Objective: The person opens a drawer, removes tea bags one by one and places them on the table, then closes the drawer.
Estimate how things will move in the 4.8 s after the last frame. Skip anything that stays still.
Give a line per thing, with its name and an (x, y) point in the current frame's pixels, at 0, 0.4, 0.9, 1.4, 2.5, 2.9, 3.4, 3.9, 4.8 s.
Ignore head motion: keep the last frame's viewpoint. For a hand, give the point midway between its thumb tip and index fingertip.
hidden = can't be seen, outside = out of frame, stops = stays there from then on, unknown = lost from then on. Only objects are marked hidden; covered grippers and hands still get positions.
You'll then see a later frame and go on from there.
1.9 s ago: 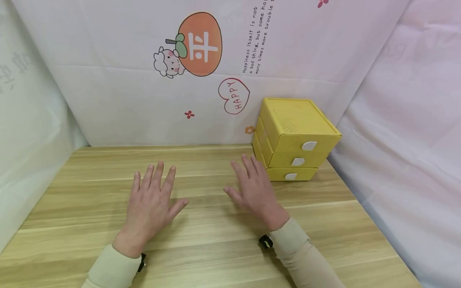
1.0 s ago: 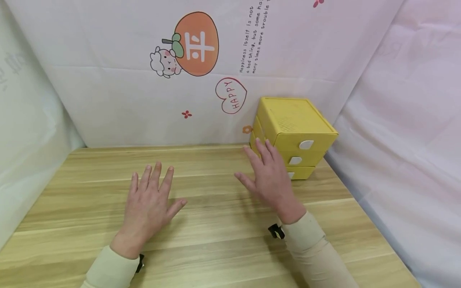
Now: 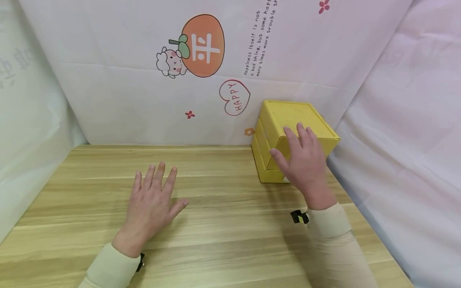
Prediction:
right hand: (283, 139) (297, 132) (311, 127) (323, 123) (336, 123) (338, 123) (340, 126) (332, 131) (326, 136)

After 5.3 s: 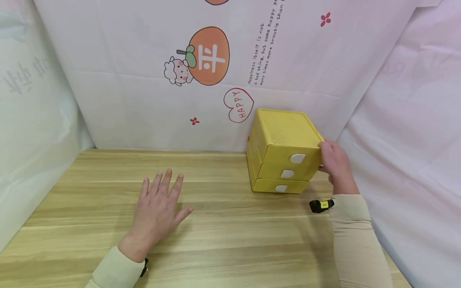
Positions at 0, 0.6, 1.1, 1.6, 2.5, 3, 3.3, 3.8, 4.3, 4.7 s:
yellow three-drawer cabinet: (285, 149) (278, 150) (272, 150) (265, 150) (256, 151) (251, 151) (247, 152) (242, 152) (238, 152) (235, 153)
yellow drawer with white handle: (294, 157) (286, 157) (279, 157) (271, 158) (261, 159) (254, 160) (250, 160) (244, 160) (239, 160) (235, 161)
right hand: (323, 141) (318, 139) (312, 139) (304, 138) (292, 139) (287, 139) (283, 139) (277, 139) (272, 139) (268, 139)

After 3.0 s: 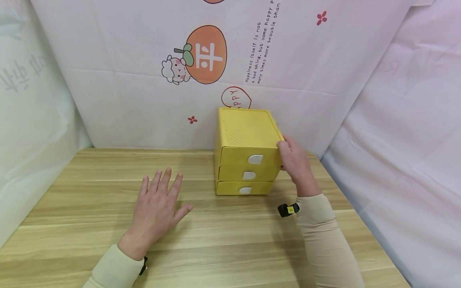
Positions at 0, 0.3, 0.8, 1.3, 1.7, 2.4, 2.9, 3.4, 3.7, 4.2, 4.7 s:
yellow three-drawer cabinet: (249, 150) (245, 150) (240, 151) (236, 151) (232, 151) (228, 151) (225, 150) (223, 150) stops
yellow drawer with white handle: (252, 158) (248, 158) (242, 159) (237, 159) (233, 159) (229, 159) (225, 159) (223, 159) stops
right hand: (284, 137) (280, 137) (274, 137) (269, 137) (266, 137) (262, 136) (259, 136) (257, 136) stops

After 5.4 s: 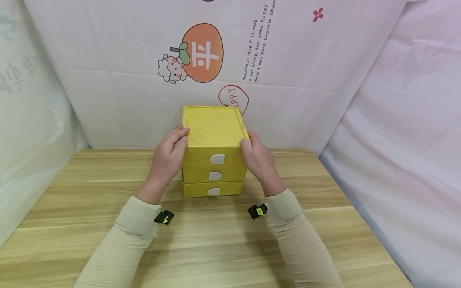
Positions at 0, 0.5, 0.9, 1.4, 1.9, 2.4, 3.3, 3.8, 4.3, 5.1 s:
right hand: (250, 134) (249, 134) (248, 133) (248, 133) (249, 130) (241, 131) (214, 158) stops

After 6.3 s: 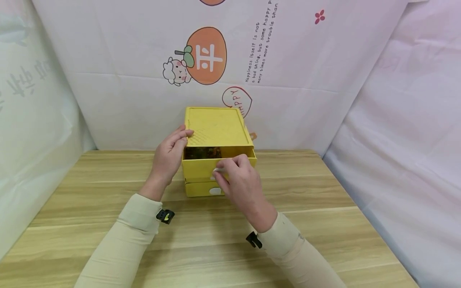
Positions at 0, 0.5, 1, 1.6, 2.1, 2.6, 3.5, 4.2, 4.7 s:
yellow drawer with white handle: (218, 165) (218, 167) (219, 169) (220, 173) (220, 174) (220, 176) (221, 178) stops
right hand: (220, 171) (221, 175) (221, 180) (222, 185) (222, 190) (223, 193) (223, 199) (223, 203) (224, 205)

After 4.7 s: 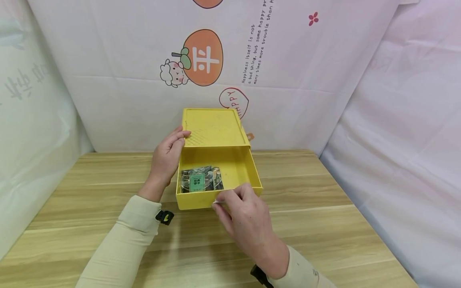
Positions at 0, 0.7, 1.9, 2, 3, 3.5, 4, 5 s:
right hand: (221, 204) (222, 207) (225, 203) (226, 201) (221, 169) (217, 174) (213, 181) (211, 174)

